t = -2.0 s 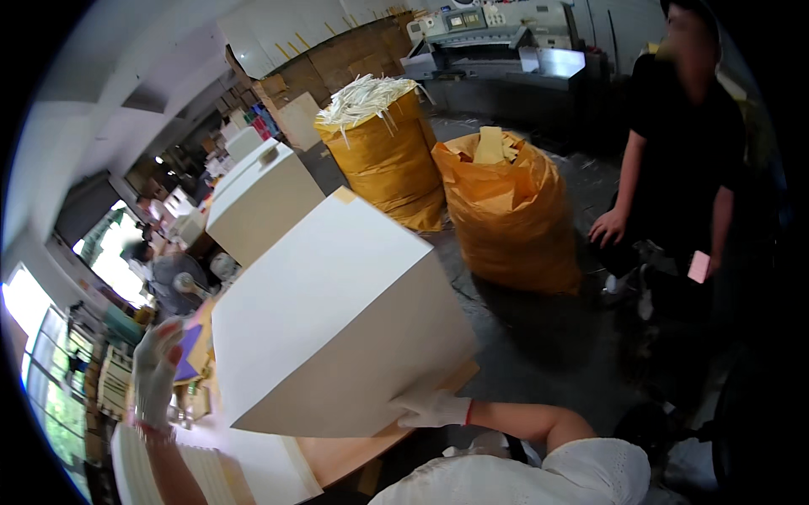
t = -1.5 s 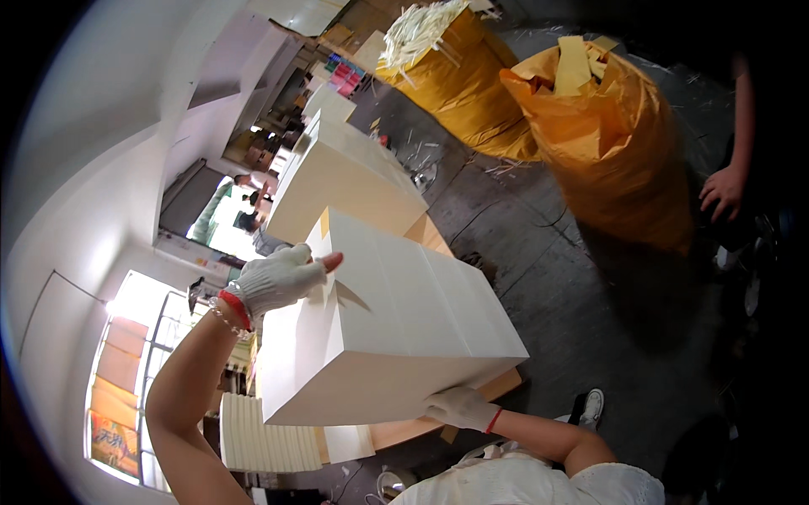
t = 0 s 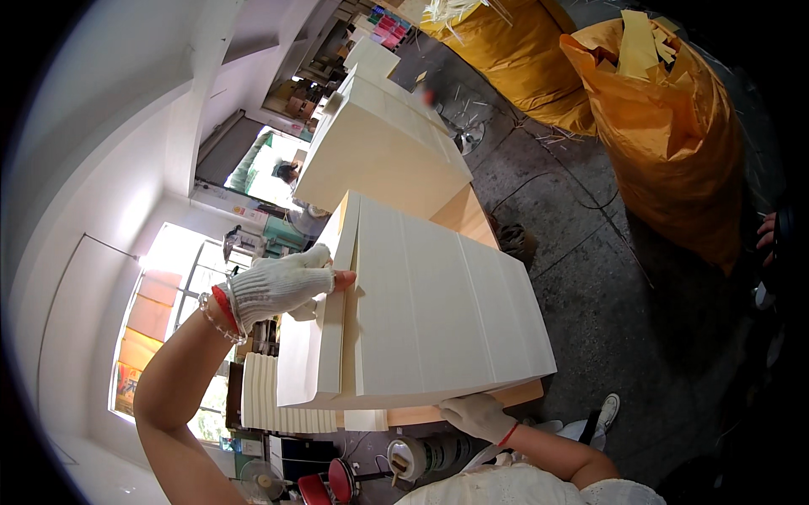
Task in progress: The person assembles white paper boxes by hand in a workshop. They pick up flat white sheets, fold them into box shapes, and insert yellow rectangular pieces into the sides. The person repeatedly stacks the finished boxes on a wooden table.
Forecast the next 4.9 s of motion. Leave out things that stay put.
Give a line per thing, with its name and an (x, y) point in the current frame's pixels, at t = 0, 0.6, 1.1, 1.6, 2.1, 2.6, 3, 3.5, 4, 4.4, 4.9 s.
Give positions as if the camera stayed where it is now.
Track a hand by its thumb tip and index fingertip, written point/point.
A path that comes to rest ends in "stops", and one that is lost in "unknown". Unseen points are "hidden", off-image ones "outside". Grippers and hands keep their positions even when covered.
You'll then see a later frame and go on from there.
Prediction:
bundle of white paper sheets: (316, 316) (317, 317) (318, 320) (310, 320) (289, 325) (260, 343) (199, 355) (217, 347) (327, 352) (384, 381) (379, 383)
left hand: (347, 279)/(329, 280) (350, 278)/(325, 283) (350, 278)/(330, 284) (330, 268)/(327, 279) (305, 340)/(304, 290) (292, 331)/(275, 301) (169, 342)/(166, 334) (198, 345)/(198, 341) (309, 357)/(282, 353) (360, 379)/(360, 377) (359, 386)/(358, 382)
right hand: (444, 414)/(444, 408) (445, 414)/(444, 408) (445, 413)/(451, 410) (451, 427)/(449, 419) (356, 323)/(344, 305) (327, 321)/(303, 310) (309, 410)/(295, 392) (286, 397)/(265, 372) (405, 378)/(408, 368) (384, 406)/(398, 393) (382, 415)/(397, 392)

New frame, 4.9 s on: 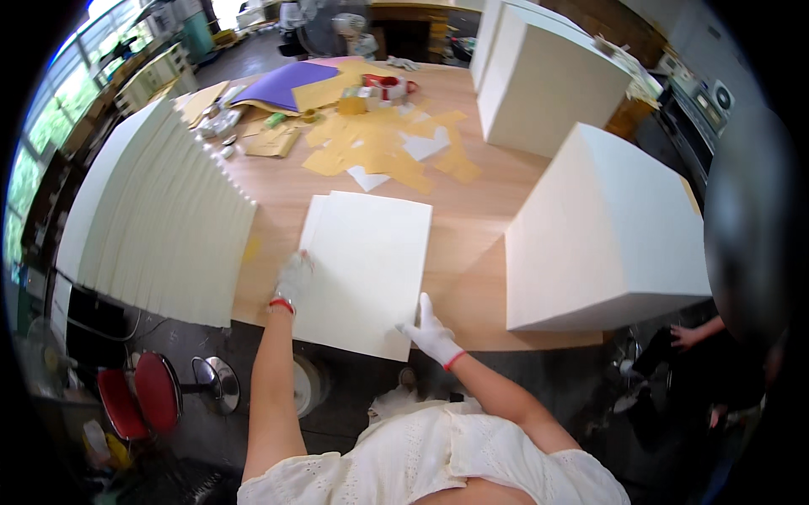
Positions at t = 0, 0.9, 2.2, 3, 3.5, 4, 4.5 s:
bundle of white paper sheets: (364, 273) (358, 271) (446, 330) stops
left hand: (311, 262)/(303, 254) (292, 337)/(295, 323) (713, 225)/(696, 208) (688, 298)/(705, 272) stops
right hand: (398, 328)/(419, 299) (400, 356)/(399, 326) (594, 330)/(592, 315) (611, 336)/(600, 330) (612, 337)/(605, 327) (605, 337)/(598, 324) (606, 336)/(597, 323)

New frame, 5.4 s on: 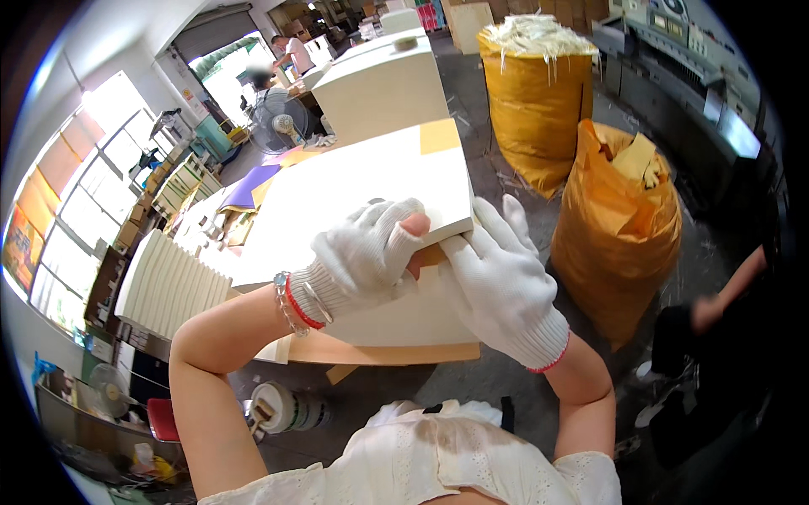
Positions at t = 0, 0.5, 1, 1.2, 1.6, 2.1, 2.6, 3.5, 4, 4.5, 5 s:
bundle of white paper sheets: (360, 196) (239, 126) (228, 141) (198, 170) (239, 228) (270, 307) (265, 312) (264, 313) (258, 320) stops
small yellow paper slip: (439, 135) hidden hidden hidden (218, 157) (254, 261) (248, 264) stops
left hand: (407, 247)/(427, 215) (167, 126)/(170, 117) (138, 133)/(146, 129) (128, 171)/(131, 168) (199, 252)/(167, 237) (234, 326)/(229, 316) (238, 356)/(238, 342) (239, 357)/(238, 347) (215, 306)/(212, 288) (389, 273)/(405, 233) (400, 269)/(412, 233)
right hand: (462, 260)/(453, 229) (302, 309)/(301, 280) (257, 311)/(244, 286) (224, 297)/(218, 252) (276, 303)/(294, 280) (280, 329)/(289, 320) (276, 362)/(276, 339) (276, 364)/(275, 345) (313, 373)/(324, 354) (385, 360)/(394, 338) (396, 361)/(402, 341)

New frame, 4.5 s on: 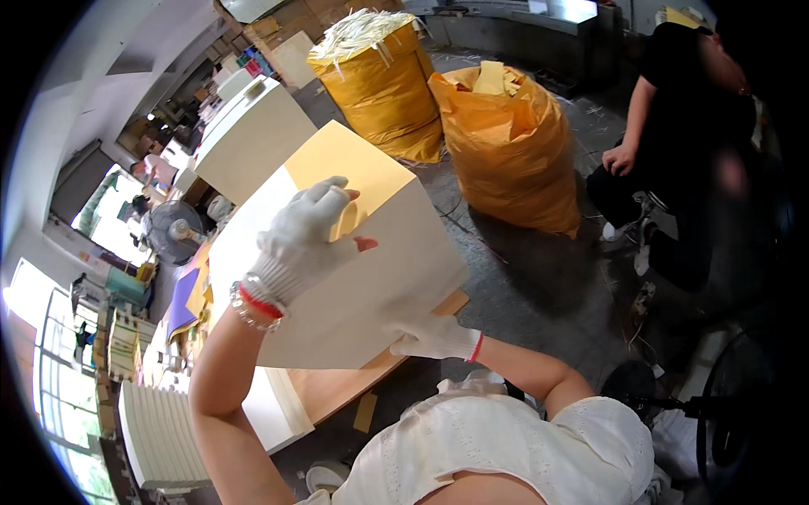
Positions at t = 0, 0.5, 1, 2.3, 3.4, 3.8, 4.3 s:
bundle of white paper sheets: (303, 215) (301, 216) (304, 215) (159, 309) (274, 392) (273, 393) (276, 382)
wide yellow paper strip: (348, 170) (346, 166) (347, 163) hidden (231, 370) (234, 368) (265, 346)
small yellow paper slip: (225, 367) (225, 367) (225, 367) (225, 367) (225, 367) (225, 367) (233, 350)
left hand: (350, 243)/(345, 200) (358, 236)/(349, 203) (353, 230)/(348, 198) (90, 350)/(85, 339) (261, 446)/(254, 441) (239, 382)/(237, 375) (228, 349)/(227, 349)
right hand: (396, 349)/(389, 327) (406, 342)/(398, 323) (410, 340)/(398, 318) (260, 366)/(238, 348) (302, 406)/(296, 375) (299, 411)/(291, 387) (299, 404)/(298, 379)

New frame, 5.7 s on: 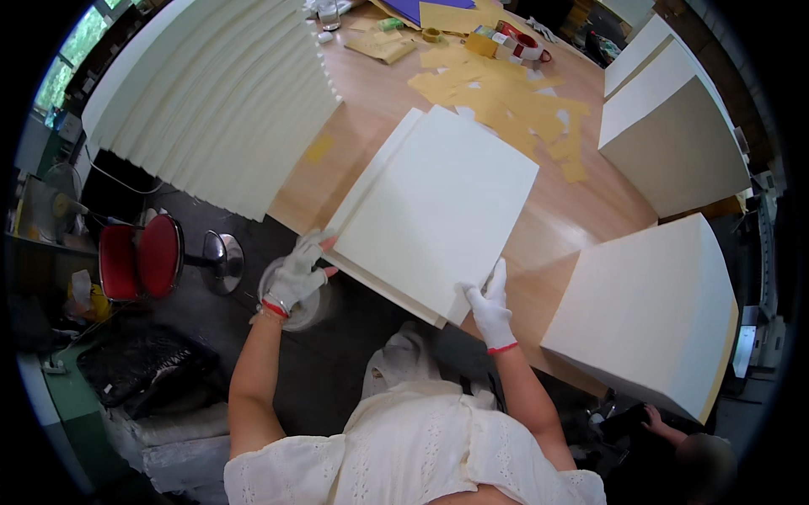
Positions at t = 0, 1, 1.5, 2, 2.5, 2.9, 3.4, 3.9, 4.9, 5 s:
bundle of white paper sheets: (436, 212) (408, 227) (519, 336) stops
bundle of white paper sheets: (710, 316) (710, 316) (710, 316) (710, 316) (702, 327) (701, 328) (701, 325) (702, 327) (744, 234) (730, 200)
left hand: (330, 269)/(333, 237) (322, 249)/(332, 238) (309, 248)/(308, 226) (664, 396)/(691, 392) (686, 406)/(703, 397) stops
right hand: (463, 289)/(487, 259) (437, 322)/(455, 283) (439, 341)/(446, 307) (562, 395)/(573, 370) (600, 407)/(608, 388) (598, 414)/(608, 396) (595, 418)/(609, 398) (599, 422)/(613, 403) (679, 441)/(705, 418) (659, 419)/(691, 402)

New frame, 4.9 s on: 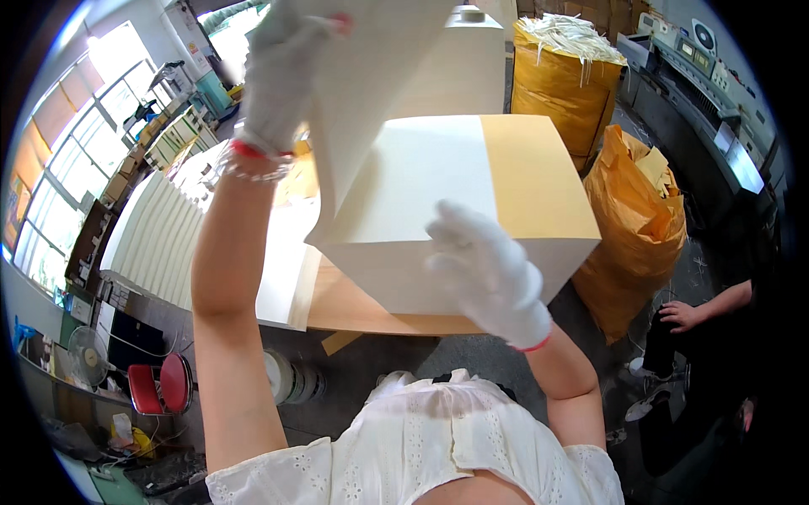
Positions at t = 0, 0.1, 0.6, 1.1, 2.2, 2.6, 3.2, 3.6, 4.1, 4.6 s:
bundle of white paper sheets: (367, 82) (288, 108) (213, 157) (244, 217) (274, 271) stops
left hand: (324, 32)/(328, 28) (212, 47)/(218, 42) (148, 155)/(152, 141) (245, 203)/(215, 181) (232, 316)/(234, 306) (229, 315)/(233, 304) (231, 317)/(235, 306) (240, 311)/(241, 310) (222, 316)/(213, 307) (279, 216)/(269, 200)
right hand: (432, 266)/(436, 208) (361, 266)/(357, 219) (312, 268)/(308, 223) (281, 283)/(290, 262) (290, 329)/(288, 309) (290, 329)/(289, 308) (290, 329)/(289, 307) (285, 337)/(284, 314) (291, 209)/(299, 198) (369, 376)/(377, 361)

